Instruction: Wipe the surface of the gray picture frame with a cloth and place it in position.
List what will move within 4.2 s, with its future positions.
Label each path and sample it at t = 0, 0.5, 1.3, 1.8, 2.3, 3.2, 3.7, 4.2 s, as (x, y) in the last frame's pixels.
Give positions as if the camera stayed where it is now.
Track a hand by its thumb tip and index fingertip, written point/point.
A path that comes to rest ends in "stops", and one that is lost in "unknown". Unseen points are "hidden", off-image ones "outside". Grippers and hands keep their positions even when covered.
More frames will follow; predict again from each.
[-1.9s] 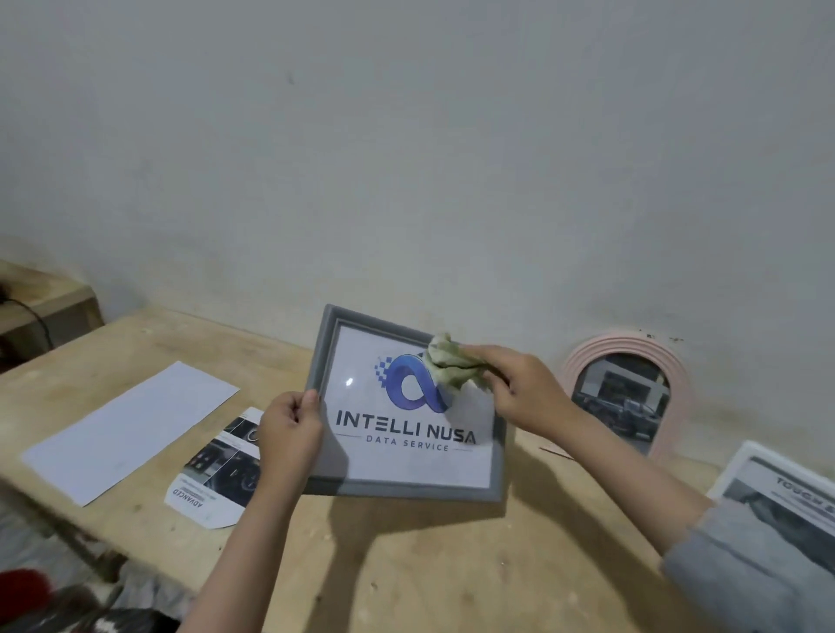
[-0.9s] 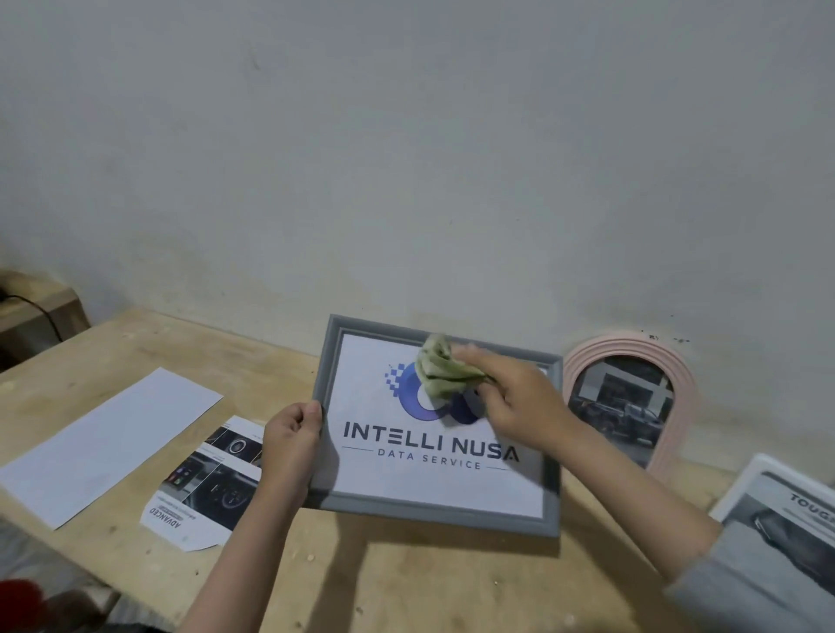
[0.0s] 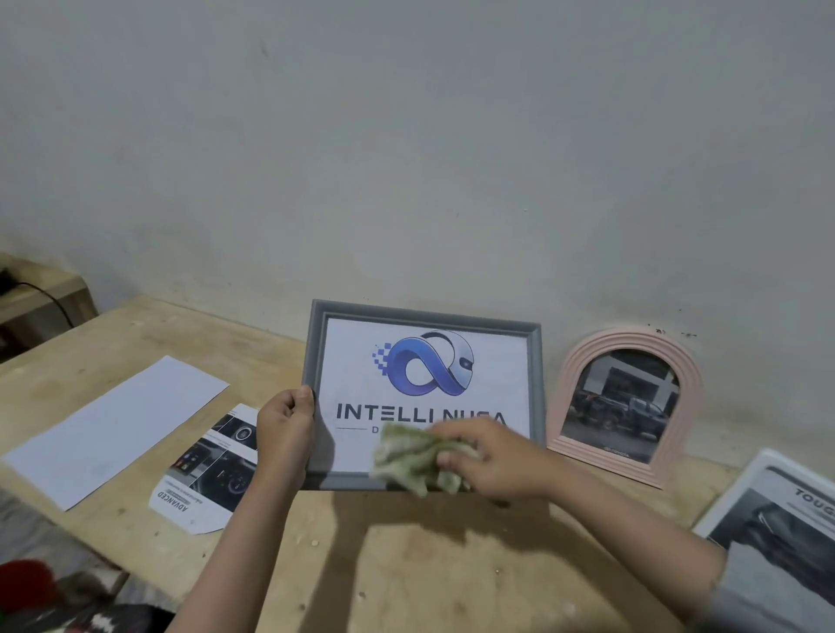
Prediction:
gray picture frame: (425, 398) (439, 408) (459, 414) (467, 425) (455, 428) (450, 424) (476, 437) (433, 429)
green cloth: (415, 458) (412, 397) (393, 339) (370, 424) (377, 477) (349, 535) (366, 326) (418, 351)
left hand: (305, 386)/(314, 415) (313, 389)/(321, 414) (334, 387)/(341, 411) (345, 396)/(356, 414) (342, 394)/(339, 427) (329, 392)/(340, 416) (344, 385)/(337, 436) (301, 397)/(310, 437)
right hand: (437, 454)/(412, 454) (449, 420)/(414, 381) (446, 357)/(413, 316) (407, 455)/(372, 410) (401, 462)/(377, 460) (381, 515)/(348, 508) (401, 348)/(360, 320) (440, 354)/(414, 355)

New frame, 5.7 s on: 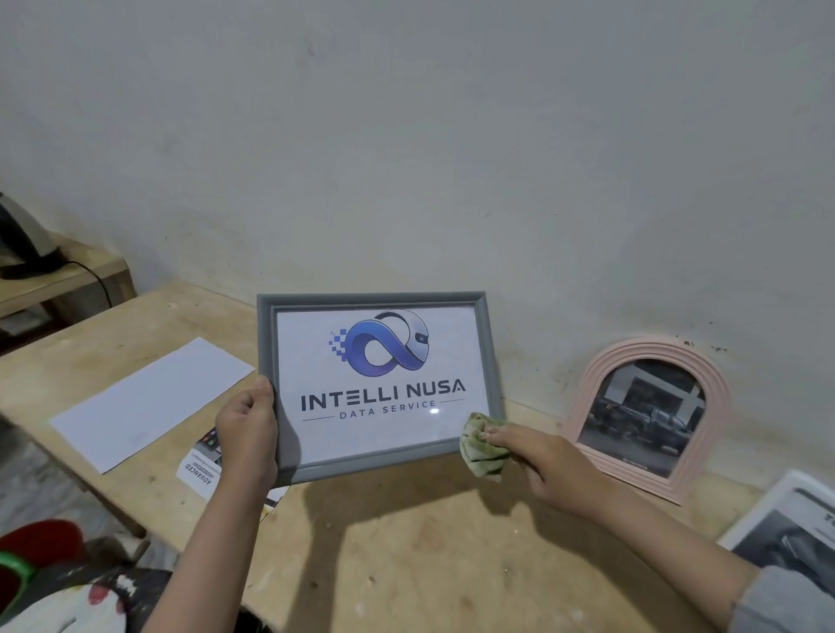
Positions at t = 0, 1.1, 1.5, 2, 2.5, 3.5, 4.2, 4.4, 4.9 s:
gray picture frame: (381, 382) (407, 378) (414, 378) (464, 411) (447, 396) (386, 384) (212, 388) (197, 376) (216, 349)
green cloth: (481, 446) (392, 464) (405, 469) (362, 331) (352, 423) (376, 509) (368, 380) (345, 363) (353, 364)
left hand: (263, 374)/(272, 409) (312, 390)/(329, 417) (311, 400)/(325, 426) (352, 389)/(352, 433) (298, 382)/(348, 401) (289, 396)/(310, 396) (112, 423)/(125, 437) (101, 404)/(114, 409) (128, 369)/(139, 374)
right hand: (520, 455)/(483, 437) (401, 478)/(389, 444) (404, 451)/(393, 434) (401, 365)/(370, 309) (386, 458)/(342, 426) (394, 484)/(363, 487) (372, 372)/(354, 361) (350, 358)/(334, 348) (339, 331)/(342, 322)

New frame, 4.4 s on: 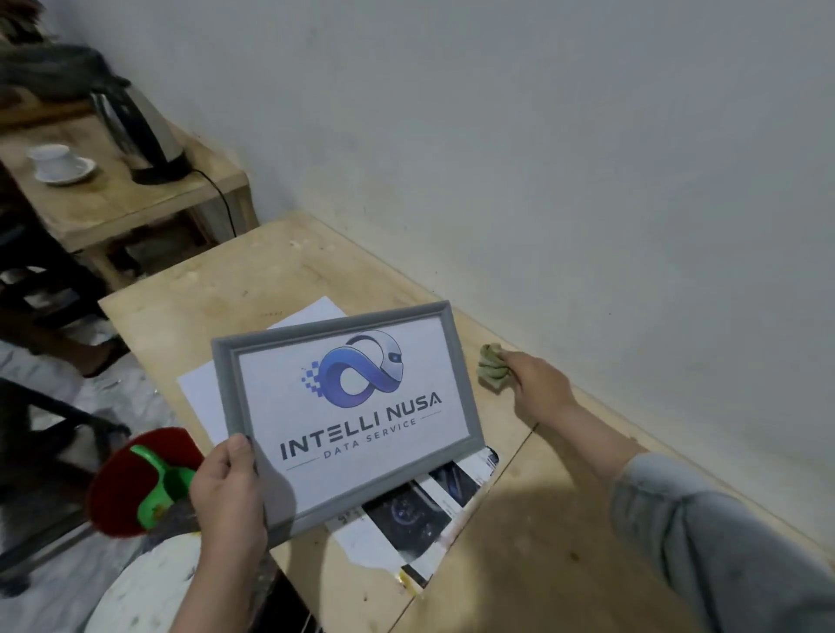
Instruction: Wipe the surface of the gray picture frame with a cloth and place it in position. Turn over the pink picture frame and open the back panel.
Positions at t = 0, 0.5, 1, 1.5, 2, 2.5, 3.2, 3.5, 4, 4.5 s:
gray picture frame: (351, 416) (376, 378) (581, 420) (704, 456) (705, 439) (700, 436) (715, 441) stops
green cloth: (494, 368) (511, 377) (504, 372) (497, 367) stops
left hand: (236, 432)/(252, 449) (266, 381)/(280, 398) (458, 370)/(473, 367) (607, 369)/(607, 394) (627, 367)/(592, 347) (644, 447)/(619, 434) outside outside outside outside
right hand: (517, 380)/(496, 359) (515, 347)/(515, 329) (726, 437)/(748, 425) (810, 527)/outside (788, 502)/outside outside outside outside outside outside

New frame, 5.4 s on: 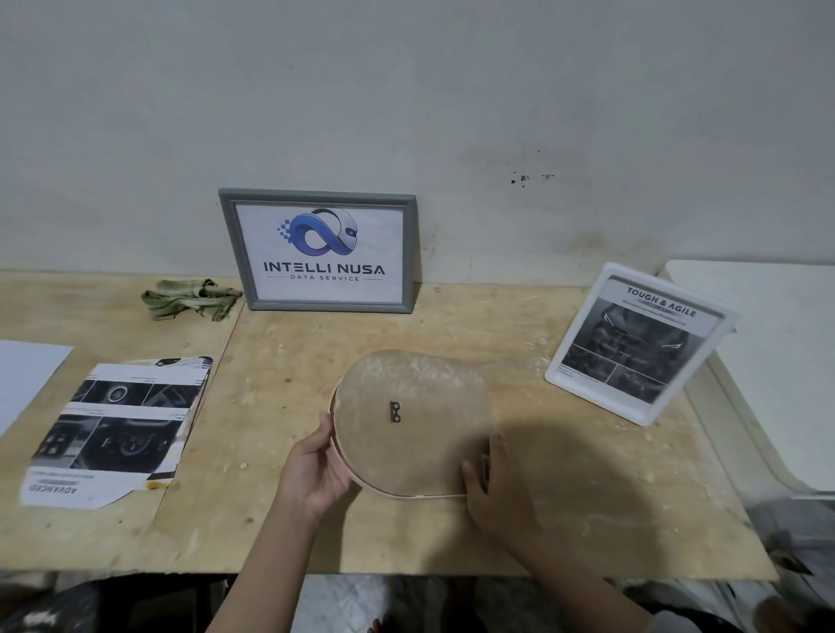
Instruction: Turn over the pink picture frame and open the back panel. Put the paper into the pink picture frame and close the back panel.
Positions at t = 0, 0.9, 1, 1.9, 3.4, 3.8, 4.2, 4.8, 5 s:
pink arched picture frame: (412, 427) (390, 442) (380, 443) (346, 450) stops
brown arched back panel: (414, 423) (388, 441) (377, 444) (335, 439) (563, 489) stops
truck photo with white back: hidden hidden hidden (340, 499) (340, 499) (340, 460) (325, 452) (330, 452) (331, 447)
left hand: (336, 422)/(355, 405) (310, 425)/(321, 423) (296, 429)/(309, 427) (239, 421)/(243, 412) (481, 479)/(462, 463) (316, 455)/(297, 439) (288, 460)/(276, 457) (286, 450)/(279, 441) (279, 453)/(271, 414)
right hand: (465, 461)/(494, 428) (444, 472)/(467, 442) (438, 476)/(450, 448) (394, 449)/(416, 436) (549, 507)/(567, 461) (402, 470)/(419, 438) (373, 461)/(409, 422) stops

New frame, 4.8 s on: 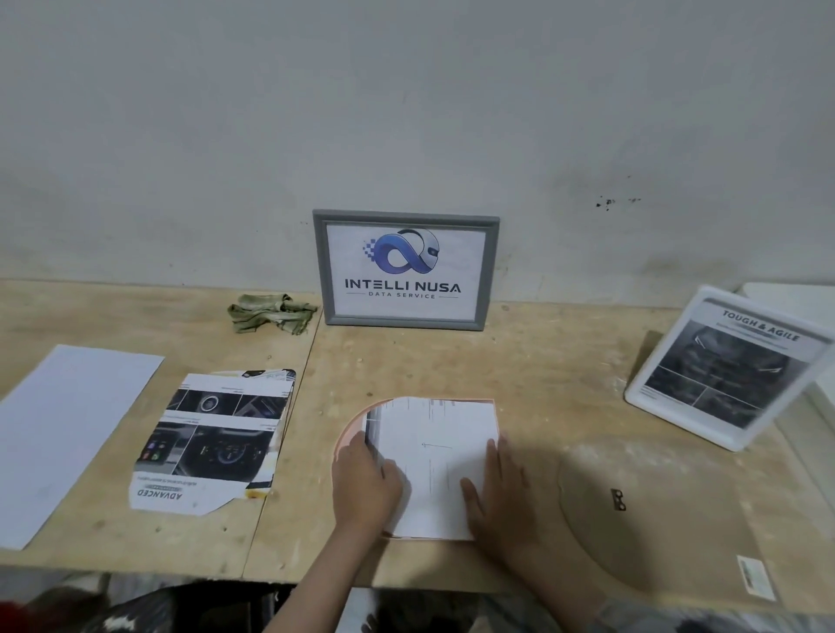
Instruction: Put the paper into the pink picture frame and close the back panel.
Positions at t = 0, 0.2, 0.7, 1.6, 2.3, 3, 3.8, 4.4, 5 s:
truck photo with white back: (431, 467) (432, 462) (320, 439) (29, 436) (65, 432) stops
"ADVANCED" car interior print: (211, 441) (211, 441) (211, 441) (211, 441) (211, 441) (205, 444) (229, 419) (398, 449) (421, 467)
left hand: (383, 464)/(374, 454) (378, 467)/(367, 427) (258, 472)/(248, 447) (34, 466)/outside (76, 469)/(52, 474) (150, 480)/(134, 476) (140, 440)/(133, 437) (361, 425)/(351, 404) (411, 477)/(370, 419)
right hand: (464, 477)/(490, 445) (465, 478)/(491, 440) (372, 419)/(383, 384) (50, 409)/(66, 375) (136, 407)/(135, 381) (219, 435)/(223, 382) (277, 363)/(279, 357) (433, 432)/(447, 408) (448, 523)/(463, 467)

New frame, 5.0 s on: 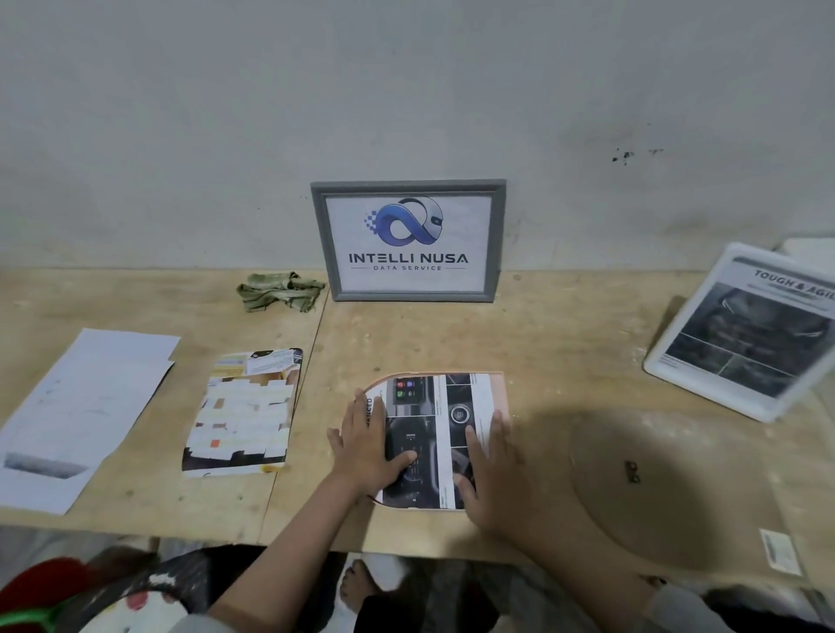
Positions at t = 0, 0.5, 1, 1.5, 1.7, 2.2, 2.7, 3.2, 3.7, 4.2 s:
brown arched back panel: (678, 486) (678, 486) (677, 490) (657, 483) (652, 483) (603, 483) (447, 452) (424, 442) stops
left hand: (417, 450)/(377, 393) (428, 447)/(395, 394) (537, 462)/(513, 426) (609, 481)/(595, 477) (605, 471)/(586, 468) (541, 454)/(523, 449) (392, 442)/(383, 450) (385, 447)/(365, 438) (411, 474)/(357, 415) (399, 492)/(359, 408)
right hand: (455, 494)/(470, 439) (474, 477)/(484, 437) (596, 480)/(607, 455) (707, 509)/(747, 510) (720, 497)/(760, 501) (695, 483)/(707, 501) (506, 464)/(526, 447) (466, 459)/(495, 423) (461, 492)/(498, 417) (472, 511)/(493, 424)

